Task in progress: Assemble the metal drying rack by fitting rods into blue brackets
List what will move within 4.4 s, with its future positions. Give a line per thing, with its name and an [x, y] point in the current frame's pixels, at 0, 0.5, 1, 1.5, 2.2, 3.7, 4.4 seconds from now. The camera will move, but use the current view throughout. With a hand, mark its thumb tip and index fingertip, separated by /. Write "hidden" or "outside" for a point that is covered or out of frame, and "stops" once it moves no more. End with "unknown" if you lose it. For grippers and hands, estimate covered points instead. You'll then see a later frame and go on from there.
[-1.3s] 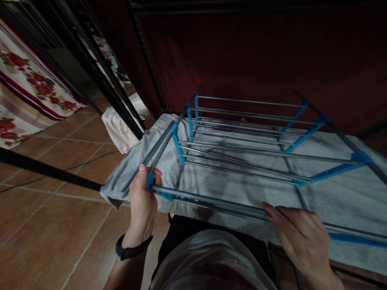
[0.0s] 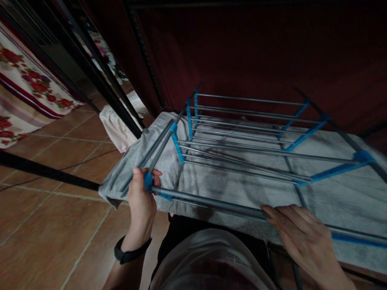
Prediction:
gray metal rod: [260, 151] [260, 151] [260, 151] [260, 151] [260, 151] [255, 145] [254, 146]
left hand: [136, 167]/[156, 175] [141, 169]/[155, 175] [132, 169]/[161, 173] [134, 167]/[156, 167] [177, 125]/[171, 120] [179, 122]/[184, 129] [182, 123]/[183, 131]
right hand: [275, 221]/[261, 210] [274, 219]/[261, 210] [272, 221]/[262, 207] [282, 251]/[271, 243] [254, 175]/[245, 166] [232, 147]/[225, 139] [227, 146]/[224, 139]

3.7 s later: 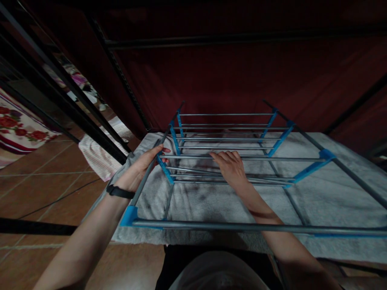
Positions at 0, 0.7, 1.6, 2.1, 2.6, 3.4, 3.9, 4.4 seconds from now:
metal drying rack with blue brackets: [231, 161] [231, 161] [233, 166] [246, 160] [251, 158] [261, 155] stops
gray metal rod: [226, 175] [226, 175] [231, 173] [242, 172] [228, 170] [232, 169] stops
left hand: [164, 145]/[169, 151] [167, 146]/[169, 153] [165, 144]/[164, 147] [229, 180]/[237, 173] [269, 181]/[274, 176] [288, 174]/[291, 174] [301, 172]/[306, 171] [301, 171]/[301, 172]
right hand: [217, 162]/[210, 155] [213, 162]/[209, 156] [235, 176]/[227, 168] [281, 188]/[282, 188] unknown

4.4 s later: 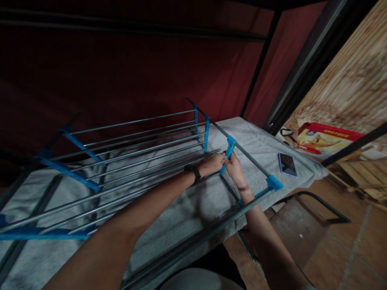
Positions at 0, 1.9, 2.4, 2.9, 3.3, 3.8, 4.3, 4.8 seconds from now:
metal drying rack with blue brackets: [164, 169] [153, 180] [153, 174] [152, 175] [151, 180] [149, 182] [149, 179] [150, 177]
gray metal rod: [157, 174] hidden hidden [147, 167] [121, 159] [135, 169] [137, 172] [142, 174]
left hand: [224, 160]/[225, 161] [173, 162]/[176, 164] unknown
right hand: [225, 159]/[223, 155] [223, 161]/[223, 157] [223, 161]/[222, 157] [223, 161]/[223, 158] [223, 161]/[222, 158] [228, 153]/[229, 142] stops

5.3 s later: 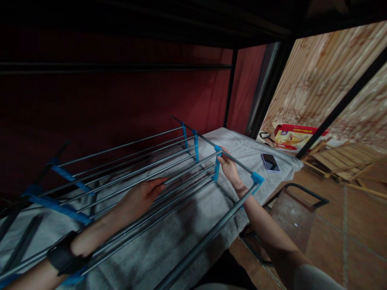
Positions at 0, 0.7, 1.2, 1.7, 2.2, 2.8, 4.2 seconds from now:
metal drying rack with blue brackets: [154, 192] [155, 191] [155, 191] [158, 192] [150, 203] [154, 202] [144, 204]
gray metal rod: [148, 189] [149, 191] [149, 192] [150, 192] [151, 194] [162, 191] [154, 191]
left hand: [165, 187]/[170, 183] [164, 189]/[169, 183] [168, 189]/[173, 186] [167, 189]/[171, 181] [144, 207]/[154, 193] outside [7, 262]/[19, 261]
right hand: [218, 157]/[218, 148] [218, 157]/[217, 148] [218, 157]/[218, 149] [218, 163]/[218, 155] [183, 192]/[170, 185] [178, 187]/[168, 183] [143, 205]/[136, 201]

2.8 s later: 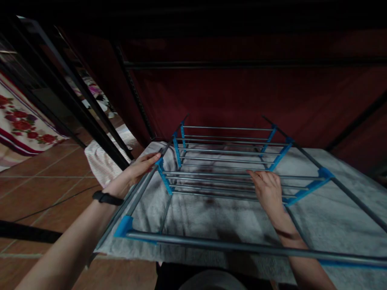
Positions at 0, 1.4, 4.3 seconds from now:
left hand: [163, 155]/[163, 156] [167, 160]/[168, 163] [167, 159]/[169, 162]
right hand: [255, 180]/[247, 171] [224, 175]/[220, 170] [232, 175]/[231, 171]

